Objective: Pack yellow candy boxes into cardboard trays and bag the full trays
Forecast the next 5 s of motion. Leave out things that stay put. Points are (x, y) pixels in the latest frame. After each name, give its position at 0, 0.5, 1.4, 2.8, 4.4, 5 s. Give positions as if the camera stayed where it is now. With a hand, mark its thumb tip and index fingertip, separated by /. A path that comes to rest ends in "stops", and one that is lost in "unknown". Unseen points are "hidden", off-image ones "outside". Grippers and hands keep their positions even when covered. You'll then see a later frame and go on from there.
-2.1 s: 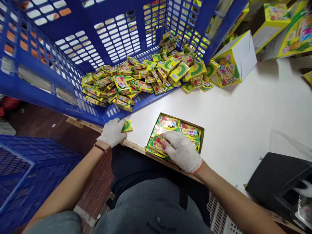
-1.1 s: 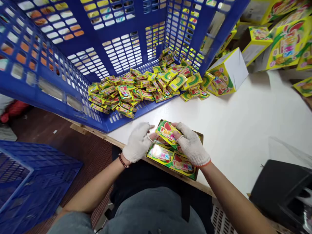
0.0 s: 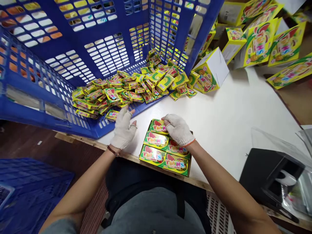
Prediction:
small yellow candy box: (113, 116) (121, 117) (186, 142) hidden hidden hidden
left hand: (133, 123)/(134, 111) (121, 123)/(118, 116) (162, 145)/(166, 130) (117, 102)/(115, 97) unknown
right hand: (165, 120)/(160, 120) (159, 130)/(155, 121) (183, 137)/(176, 129) (167, 173)/(165, 154) (175, 137)/(174, 133) (182, 128)/(177, 127)

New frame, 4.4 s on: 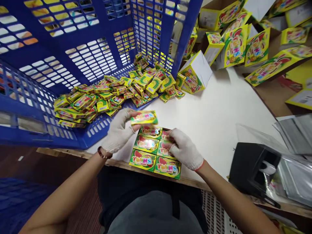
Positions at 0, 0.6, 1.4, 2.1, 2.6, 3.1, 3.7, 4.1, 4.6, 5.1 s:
clear plastic sheet: hidden hidden hidden (274, 132) hidden hidden (157, 149) stops
right hand: (166, 141)/(166, 136) (173, 131)/(169, 130) (165, 133)/(166, 122) (291, 145)/(287, 145) unknown

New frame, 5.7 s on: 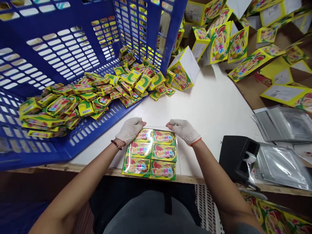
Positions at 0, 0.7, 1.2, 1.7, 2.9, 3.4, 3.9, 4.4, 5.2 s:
cardboard tray filled with candy boxes: (151, 153) (151, 153) (154, 151) (153, 150) (153, 151) (154, 151) (153, 150) (152, 152) (165, 134)
clear plastic sheet: (151, 151) (152, 152) (152, 151) (150, 149) (151, 150) (153, 150) (151, 149) (151, 152) (164, 134)
left hand: (146, 123)/(138, 130) (164, 155)/(167, 137) (176, 163)/(179, 143) (174, 160)/(178, 142) (175, 159)/(179, 141) (174, 164)/(178, 141) (173, 152)/(178, 142) (157, 140)/(164, 133) (162, 165)/(163, 163)
right hand: (169, 128)/(167, 131) (172, 134)/(168, 132) (175, 172)/(170, 158) (242, 163)/(238, 157) (234, 189)/(240, 202) (179, 155)/(186, 157) (171, 154)/(171, 154) (157, 179)/(157, 161) (165, 164)/(160, 151)

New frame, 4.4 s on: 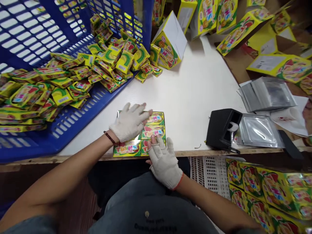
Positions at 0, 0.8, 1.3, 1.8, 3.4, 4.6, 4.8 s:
cardboard tray filled with candy boxes: (140, 135) (151, 115) (149, 110) (149, 109) (151, 113) (154, 110) (155, 109)
clear plastic sheet: (140, 135) (151, 115) (150, 110) (150, 109) (151, 113) (154, 110) (155, 109)
left hand: (144, 122)/(151, 114) (150, 144)/(152, 143) (150, 139)/(152, 140) (150, 138)/(152, 140) (154, 128)/(154, 126) (154, 133)/(155, 135) (154, 133)/(154, 136)
right hand: (148, 159)/(146, 142) (154, 144)/(148, 132) unknown

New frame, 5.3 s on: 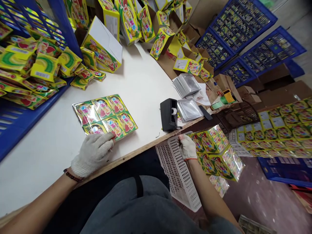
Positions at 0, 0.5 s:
right hand: (179, 135)/(176, 138) (139, 146)/(138, 149)

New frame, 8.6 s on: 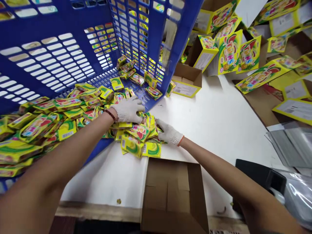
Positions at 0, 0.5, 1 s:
bunch of small yellow candy boxes: (145, 125) (164, 140) (166, 200)
right hand: (154, 135)/(149, 122) (174, 132)/(172, 129) (175, 194)/(169, 189)

